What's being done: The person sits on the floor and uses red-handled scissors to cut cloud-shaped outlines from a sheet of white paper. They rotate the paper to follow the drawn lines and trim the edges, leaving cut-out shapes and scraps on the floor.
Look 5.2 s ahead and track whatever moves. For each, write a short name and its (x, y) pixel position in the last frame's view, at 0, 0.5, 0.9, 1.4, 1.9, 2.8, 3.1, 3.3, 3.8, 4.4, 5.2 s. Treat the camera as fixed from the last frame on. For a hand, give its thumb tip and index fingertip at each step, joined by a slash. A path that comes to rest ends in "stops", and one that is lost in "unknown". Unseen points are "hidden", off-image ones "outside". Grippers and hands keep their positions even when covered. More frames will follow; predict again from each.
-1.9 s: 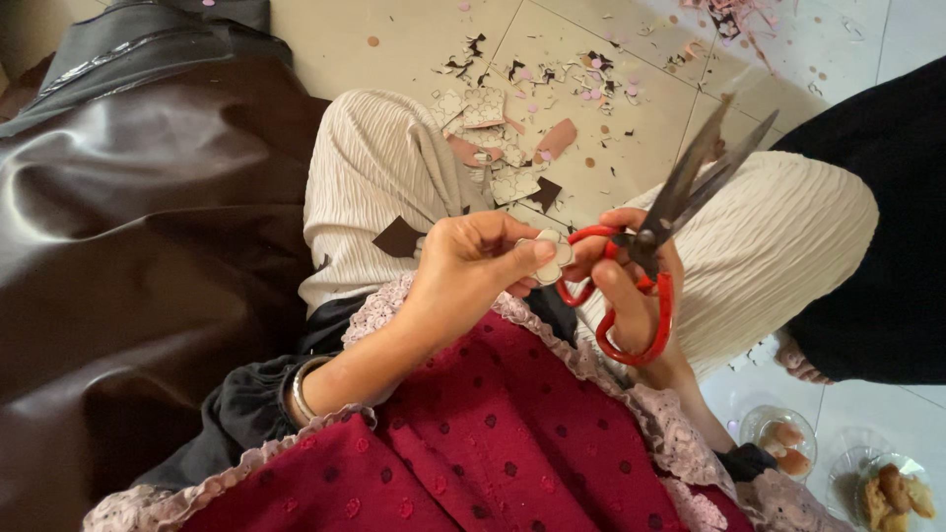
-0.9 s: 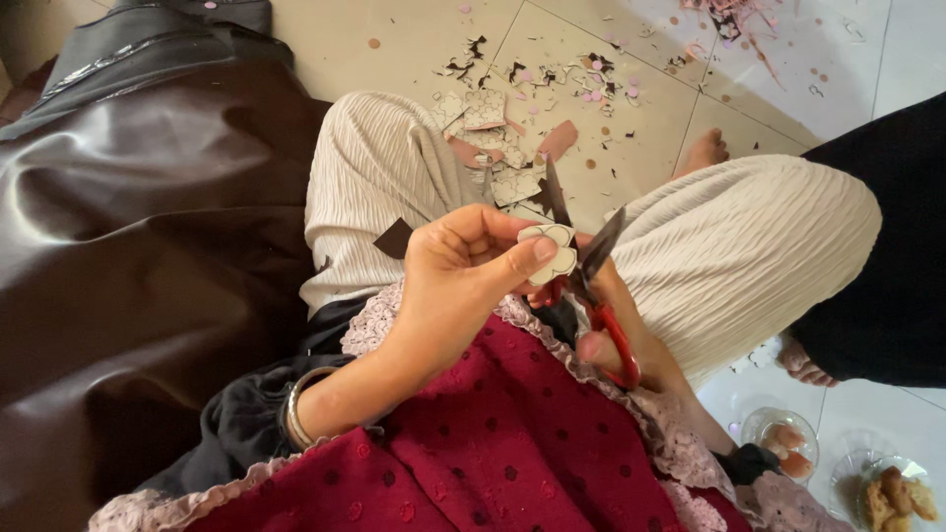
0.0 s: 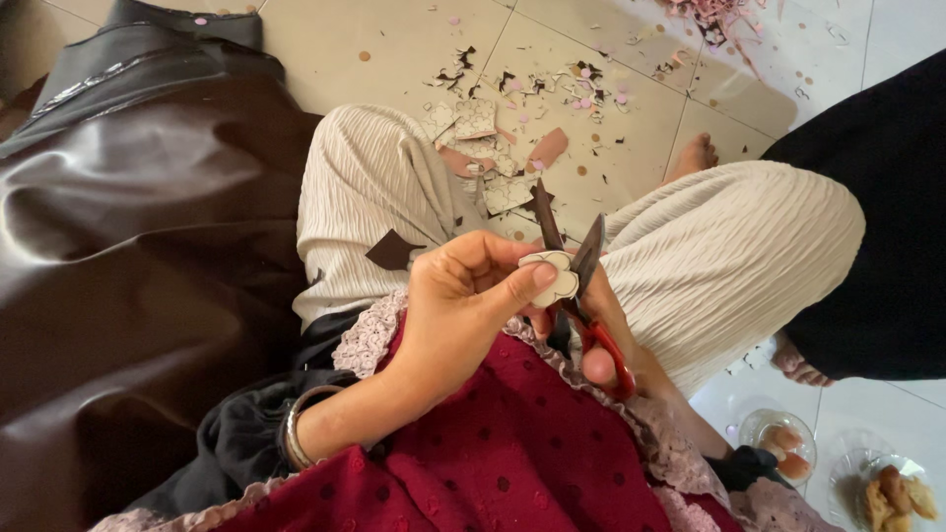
red-handled scissors: (573, 306) (576, 310) (575, 315) (574, 317) (569, 313) (609, 271) (619, 267) (626, 257) (635, 245) (624, 239) (627, 247)
white cloud-shaped paper cutout: (550, 276) (554, 280) (549, 284) (537, 291) (524, 292) (526, 299) (542, 296) (553, 283) (563, 270) stops
left hand: (541, 271)/(543, 263) (543, 276)/(545, 267) (540, 276)/(542, 268) (535, 287)/(529, 270) (523, 286)/(496, 269) (525, 290)/(492, 283) (525, 268)/(530, 257) (554, 280)/(549, 256) (202, 33)/(235, 63) outside (413, 305)/(406, 248)
right hand: (610, 372)/(540, 255) (614, 375)/(546, 256) (624, 373)/(535, 257) (556, 295)/(545, 259) (602, 362)/(535, 286) (571, 330)/(571, 253) (564, 305)/(579, 256) (572, 291)/(592, 242) (586, 278)/(604, 230) (579, 269)/(593, 221) (583, 276)/(594, 231)

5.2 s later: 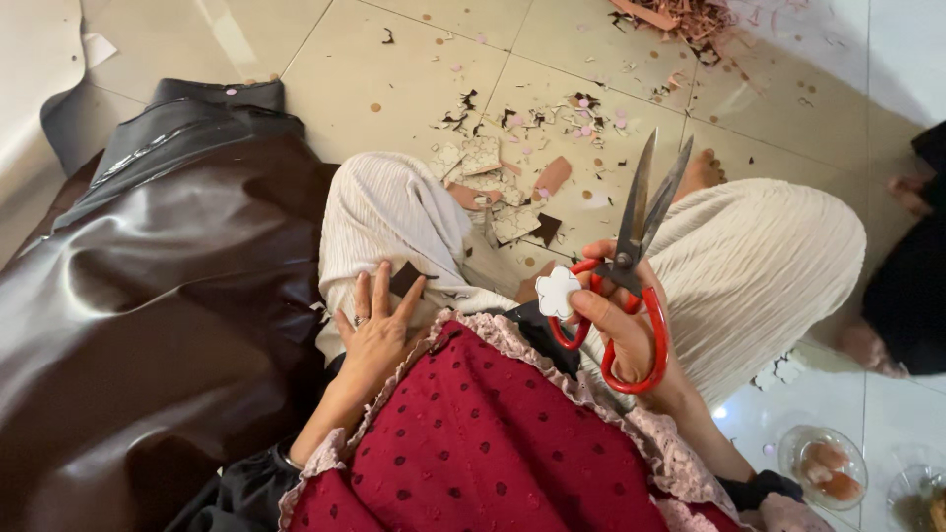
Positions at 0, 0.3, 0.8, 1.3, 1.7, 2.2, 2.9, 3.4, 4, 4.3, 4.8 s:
red-handled scissors: (622, 266) (611, 262) (602, 262) (572, 307) (549, 330) stops
white cloud-shaped paper cutout: (557, 293) (547, 286) (539, 283) (478, 260) (444, 278) (444, 276) (446, 277) (445, 275) (435, 272) (429, 270) (434, 251)
left hand: (429, 335)/(420, 281) (433, 334)/(422, 280) (493, 312)/(475, 254) (480, 272)/(475, 257) (454, 287)/(448, 272) (461, 289)/(450, 258) stops
right hand: (581, 296)/(589, 253) (570, 291)/(578, 246) (556, 295)/(571, 244) (549, 349)/(543, 290) (526, 383)/(522, 328) (531, 378)/(534, 319) (524, 381)/(528, 314) (526, 381)/(527, 328) (528, 386)/(537, 343) (539, 405)/(529, 332) (534, 389)/(532, 331)

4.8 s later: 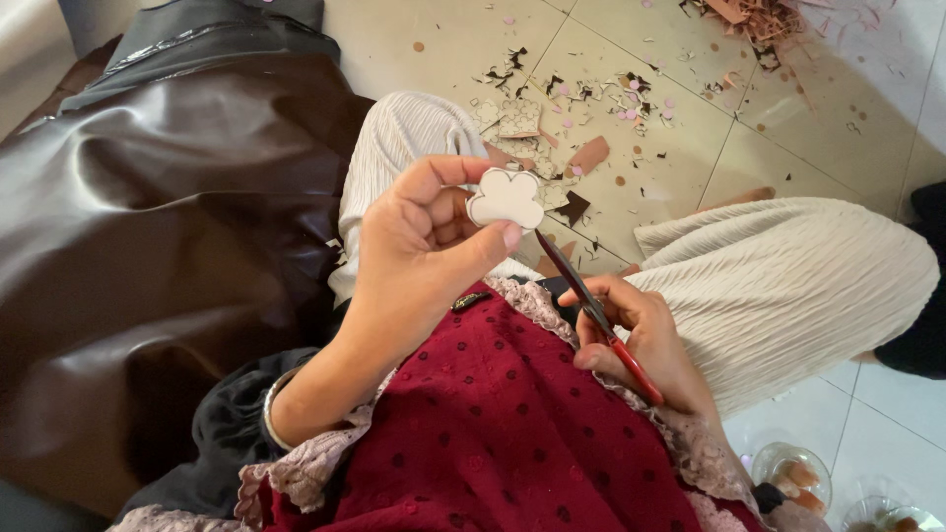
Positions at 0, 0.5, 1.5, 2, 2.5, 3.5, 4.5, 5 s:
red-handled scissors: (593, 310) (591, 314) (594, 317) (598, 313) (661, 272) (708, 260) (674, 263) (598, 302)
white cloud-shaped paper cutout: (506, 199) (518, 212) (532, 227) (515, 200) (574, 268) (574, 273) (572, 261) (573, 264)
left hand: (512, 226)/(501, 171) (515, 235)/(517, 204) (520, 239)/(525, 208) (501, 213)/(504, 191) (580, 285)/(571, 265) (571, 267)/(574, 255) (576, 253)/(579, 249) (574, 264)/(570, 252)
right hand: (568, 363)/(567, 305) (564, 366)/(566, 311) (571, 371)/(572, 322) (574, 379)/(568, 304) (604, 297)/(632, 243) (648, 258)/(689, 225) (627, 285)/(638, 243) (607, 364)/(591, 240)

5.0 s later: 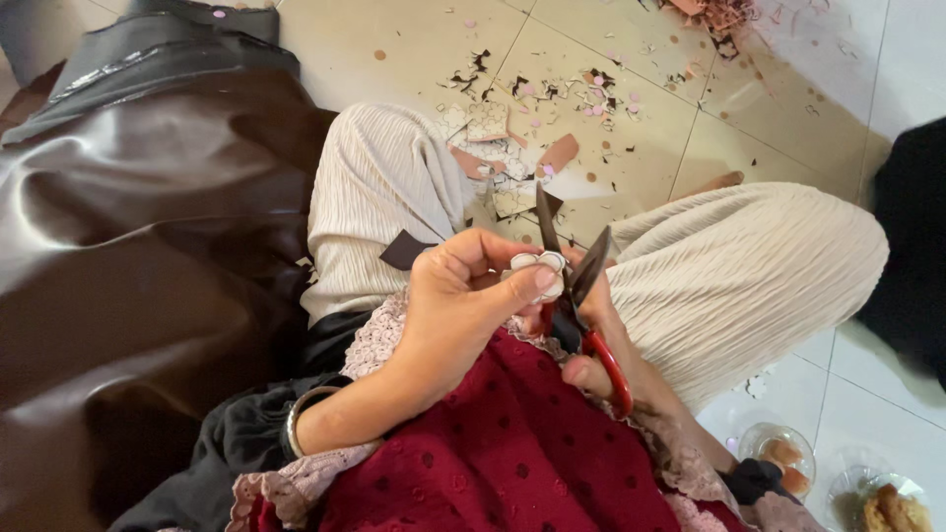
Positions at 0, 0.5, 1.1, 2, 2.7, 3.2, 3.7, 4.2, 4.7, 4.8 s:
red-handled scissors: (566, 309) (566, 316) (569, 323) (573, 322) (580, 321) (572, 319) (571, 298) (624, 271) stops
white cloud-shaped paper cutout: (538, 273) (537, 281) (539, 289) (543, 294) (536, 297) (528, 295) (533, 281) (554, 284) (551, 294) (545, 286)
left hand: (539, 275)/(534, 262) (542, 281)/(542, 267) (542, 288)/(542, 273) (552, 295)/(542, 275) (545, 303)/(512, 273) (535, 298)/(481, 284) (532, 280)/(470, 281) (535, 262)/(549, 232) (550, 267)/(553, 263) (539, 247)/(545, 253)
right hand: (576, 373)/(558, 245) (580, 373)/(557, 249) (596, 376)/(555, 252) (609, 380)/(562, 253) (629, 378)/(559, 261) (626, 393)/(553, 255) (597, 365)/(558, 249) (565, 302)/(591, 242) stops

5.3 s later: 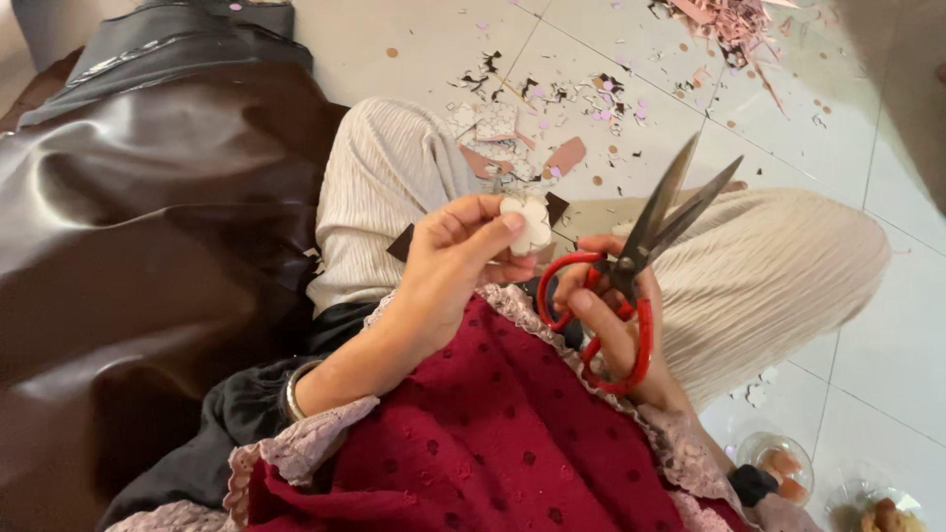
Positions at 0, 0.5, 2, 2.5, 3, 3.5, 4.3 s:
red-handled scissors: (627, 266) (573, 296) (574, 307) (566, 302) (569, 309) (571, 310) (585, 288)
white cloud-shaped paper cutout: (526, 223) (501, 182) (529, 199) (493, 183) (518, 193) (529, 200) (486, 185)
left hand: (509, 216)/(522, 219) (484, 197)/(494, 153) (513, 220)/(511, 189) (477, 201)/(476, 160) (500, 217)/(482, 145) (511, 224)/(495, 157) (499, 211)/(488, 158)
right hand: (576, 294)/(589, 243) (541, 333)/(537, 289) (534, 342)/(541, 305) (541, 370)/(537, 292) (534, 357)/(537, 302) (535, 351)/(541, 312) (574, 346)/(549, 276)

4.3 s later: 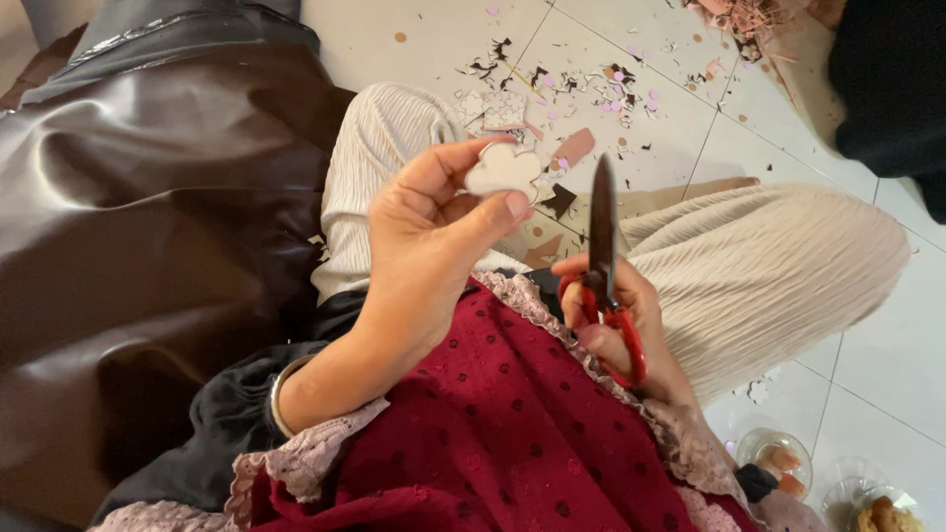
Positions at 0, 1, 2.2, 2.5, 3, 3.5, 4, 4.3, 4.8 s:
red-handled scissors: (599, 281) (607, 279) (607, 280) (652, 262) (632, 263) (657, 247) (601, 264) (571, 283) (568, 291)
white cloud-shaped paper cutout: (504, 173) (548, 279) (540, 289) (514, 235) (559, 281) (576, 262) (523, 230) (494, 204) (486, 201)
left hand: (517, 199)/(506, 145) (557, 282)/(570, 265) (561, 293)/(566, 277) (522, 245)/(518, 204) (556, 271)/(560, 260) (537, 232)/(553, 242) (521, 227)/(518, 212) (501, 216)/(496, 185) (495, 218)/(492, 179)
right hand: (587, 339)/(561, 267) (559, 297)/(584, 245) (571, 300)/(584, 260) (604, 277)/(620, 238) (572, 286)/(595, 239) (596, 269)/(620, 226) (572, 309)/(566, 246) (545, 327)/(545, 281) (540, 329)/(540, 294)

